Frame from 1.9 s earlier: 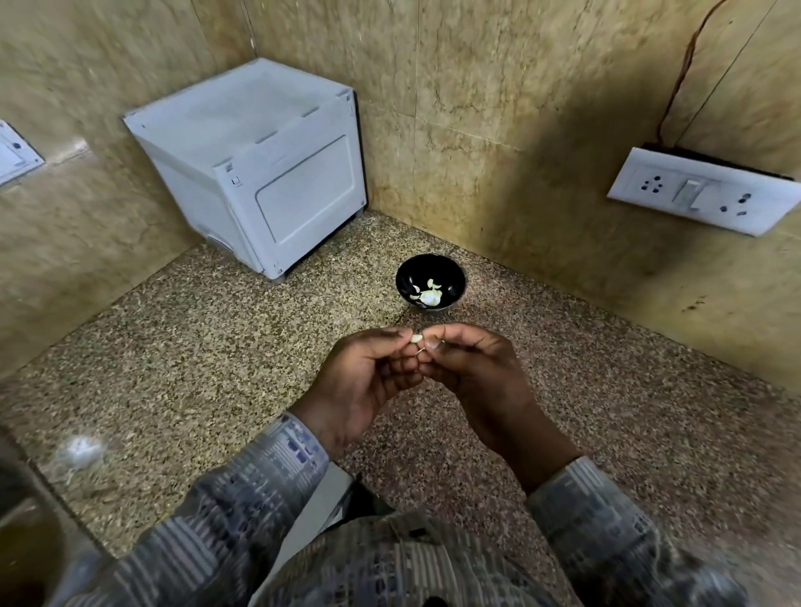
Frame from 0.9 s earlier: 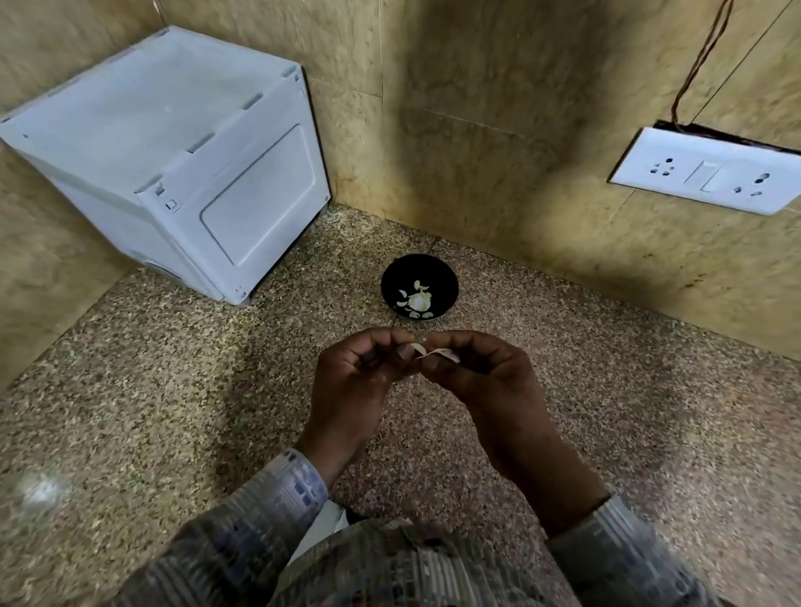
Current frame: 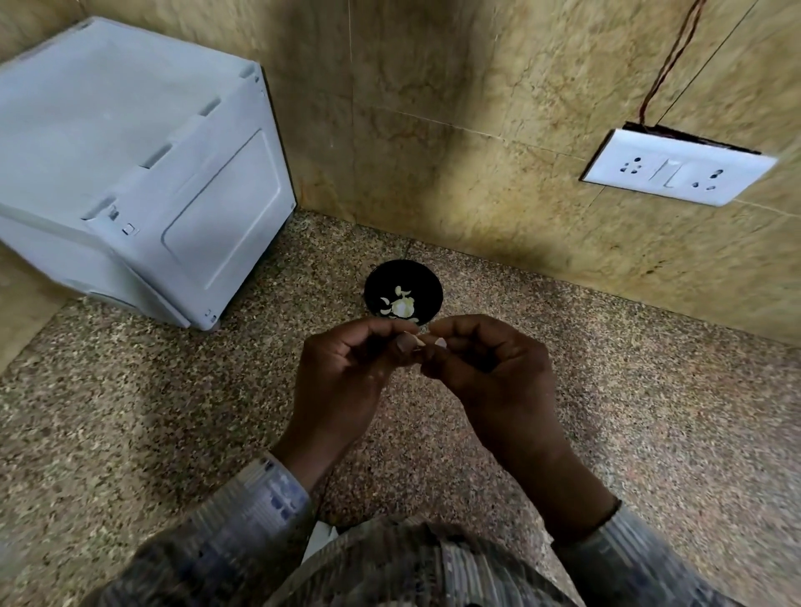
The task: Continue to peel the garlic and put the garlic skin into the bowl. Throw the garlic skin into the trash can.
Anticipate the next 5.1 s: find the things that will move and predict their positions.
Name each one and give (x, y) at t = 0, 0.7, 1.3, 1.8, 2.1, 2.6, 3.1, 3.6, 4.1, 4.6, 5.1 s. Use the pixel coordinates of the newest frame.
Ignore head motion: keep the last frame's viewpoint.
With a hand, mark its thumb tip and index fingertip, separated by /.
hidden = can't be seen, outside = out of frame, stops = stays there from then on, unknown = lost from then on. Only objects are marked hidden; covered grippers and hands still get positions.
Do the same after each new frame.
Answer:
small garlic clove: (417, 339) (414, 341) (412, 358) (398, 396) stops
papery garlic skin: (439, 343) (440, 344) (442, 361) (451, 418) (456, 436) outside outside outside hidden hidden hidden
left hand: (406, 340)/(410, 329) (402, 345)/(406, 325) (400, 370)/(405, 359) (385, 410)/(392, 407) (371, 456)/(381, 448) outside outside outside outside outside outside
right hand: (428, 352)/(435, 331) (429, 353)/(434, 333) (450, 364)/(446, 356) (461, 426)/(451, 414) (468, 444)/(450, 433) outside outside outside outside outside outside

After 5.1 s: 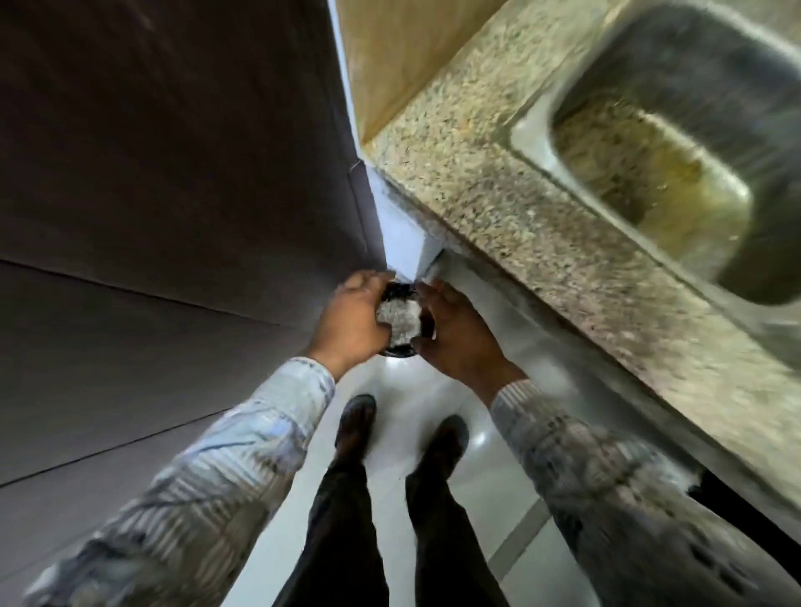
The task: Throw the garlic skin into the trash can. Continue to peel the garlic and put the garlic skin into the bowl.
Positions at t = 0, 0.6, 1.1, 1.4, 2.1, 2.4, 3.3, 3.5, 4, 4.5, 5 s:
left hand: (385, 326)/(390, 276) (595, 394)/(759, 212) outside outside outside outside outside outside outside outside outside
right hand: (415, 340)/(424, 284) (690, 479)/outside outside outside outside outside outside outside outside outside outside

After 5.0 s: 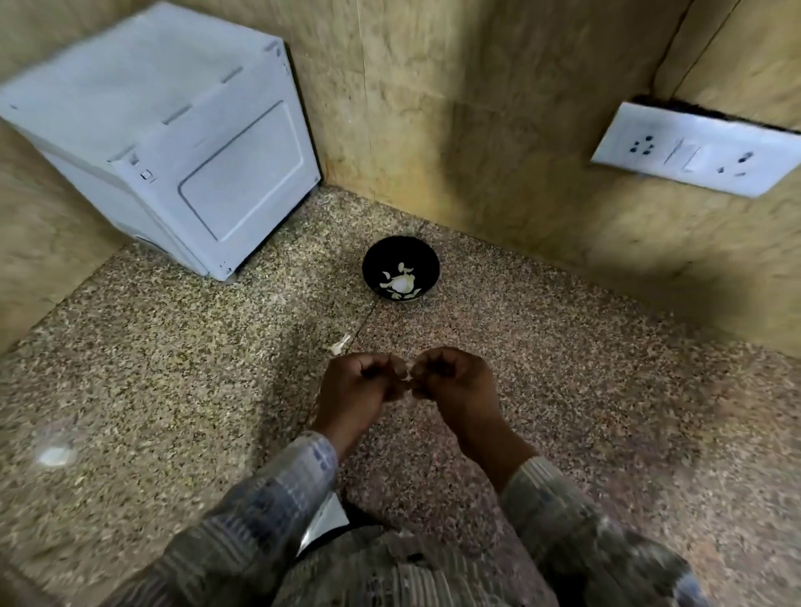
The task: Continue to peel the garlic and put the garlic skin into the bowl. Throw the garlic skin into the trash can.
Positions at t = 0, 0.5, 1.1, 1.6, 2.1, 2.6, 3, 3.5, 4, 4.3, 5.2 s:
small garlic clove: (408, 378) (436, 370) (443, 385) (448, 403) (437, 399) (402, 403) (366, 371) (366, 340) (375, 341) (375, 341) hidden
left hand: (400, 372)/(405, 370) (431, 385)/(445, 386) (432, 406)/(437, 397) (435, 415)/(440, 413) (446, 435)/(433, 421) (402, 418)/(398, 407) (357, 376)/(371, 378) (364, 341)/(370, 345) (362, 365)/(369, 363) (320, 391)/(329, 389) outside
right hand: (420, 377)/(416, 373) (447, 374)/(443, 371) (464, 382)/(458, 382) (465, 403)/(464, 393) (453, 410)/(447, 385) (413, 409)/(412, 395) (382, 378)/(380, 366) (389, 376)/(382, 369) (390, 381)/(385, 371) (354, 390)/(346, 379) outside

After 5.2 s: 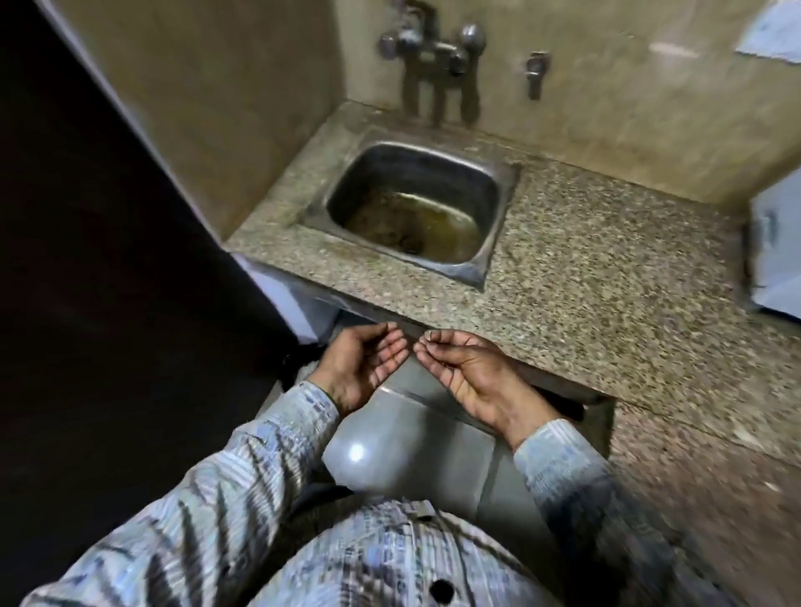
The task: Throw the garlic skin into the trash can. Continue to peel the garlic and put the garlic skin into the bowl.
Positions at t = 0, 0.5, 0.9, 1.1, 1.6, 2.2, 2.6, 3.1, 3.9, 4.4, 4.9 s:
left hand: (388, 329)/(399, 328) (247, 333)/(255, 330) (283, 367)/(287, 366) (294, 367)/(293, 361) (299, 361)/(308, 366) (273, 353)/(295, 352) (279, 376)/(271, 354) (268, 333)/(259, 289) (517, 330)/(559, 250) (737, 460)/outside (760, 448)/(758, 418)
right hand: (427, 354)/(427, 340) (274, 332)/(272, 328) (302, 365)/(302, 366) (307, 368)/(308, 369) (305, 349)/(296, 361) (290, 363)/(288, 358) (295, 375)/(289, 350) (276, 321)/(287, 274) (533, 335)/(612, 291) (797, 511)/outside (800, 498)/outside

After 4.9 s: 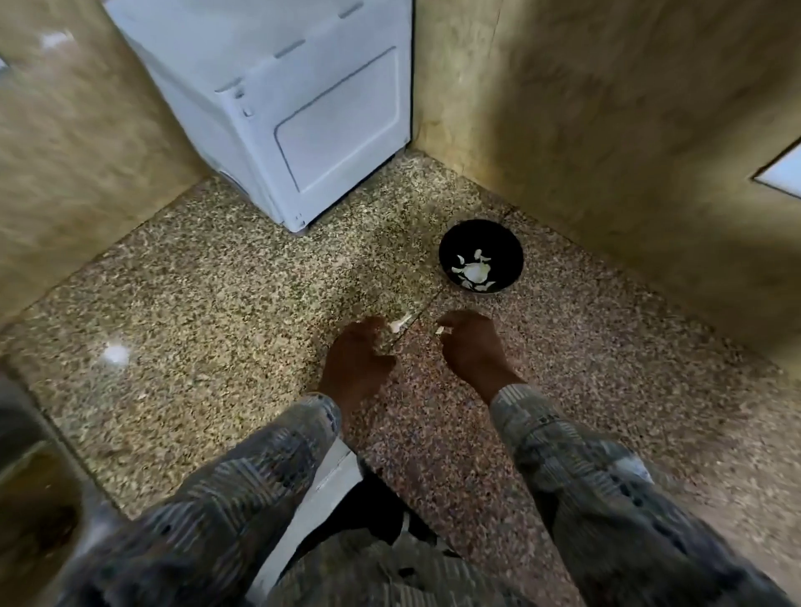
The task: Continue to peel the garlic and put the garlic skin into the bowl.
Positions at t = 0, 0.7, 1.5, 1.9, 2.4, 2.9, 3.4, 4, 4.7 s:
dry garlic stem: (399, 324) (405, 313) (412, 327) (386, 325) (384, 330) stops
slender garlic clove: hidden hidden (423, 326) (415, 337) (407, 339) (410, 345) (424, 366) hidden hidden
left hand: (398, 360)/(382, 325) (399, 328)/(401, 323) (408, 336)/(415, 326) (383, 335)/(384, 323) (400, 346)/(403, 338) (396, 348)/(400, 349) (384, 363)/(389, 359) (406, 372)/(412, 374) (405, 377)/(410, 375)
right hand: (448, 338)/(442, 323) (454, 293)/(452, 295) (411, 334)/(416, 327) (417, 346)/(410, 334) (404, 354)/(409, 347) (410, 354)/(411, 348) (429, 375)/(426, 373) (419, 371)/(423, 377) (425, 375)/(425, 385)

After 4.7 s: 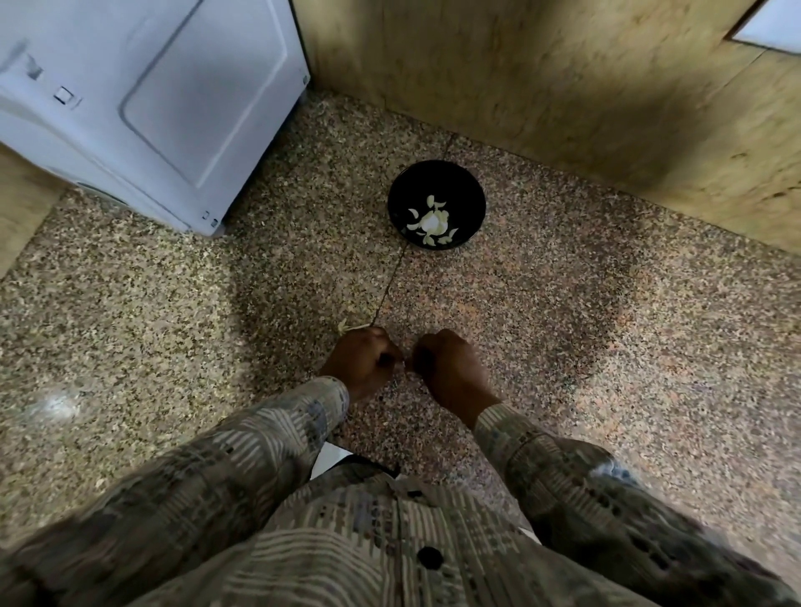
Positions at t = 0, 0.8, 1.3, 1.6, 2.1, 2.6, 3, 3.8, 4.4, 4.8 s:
slender garlic clove: hidden hidden (413, 364) (449, 375) (539, 455) (654, 517) (634, 535) (635, 526) (630, 524) (566, 457)
left hand: (393, 363)/(398, 359) (390, 360)/(401, 357) (405, 363)/(406, 368) (440, 383)/(452, 385) (522, 464)/(541, 461) (638, 556)/(658, 547) (634, 574)/(617, 529) (617, 537)/(618, 518) (609, 534)/(623, 520) (551, 470)/(549, 444)
right hand: (414, 355)/(417, 364) (412, 354)/(423, 359) (427, 361)/(421, 365) (457, 373)/(451, 380) (564, 456)/(552, 454) (678, 529)/(658, 512) (663, 546)/(634, 521) (647, 519)/(640, 521) (635, 510)/(632, 519) (592, 449)/(585, 436)

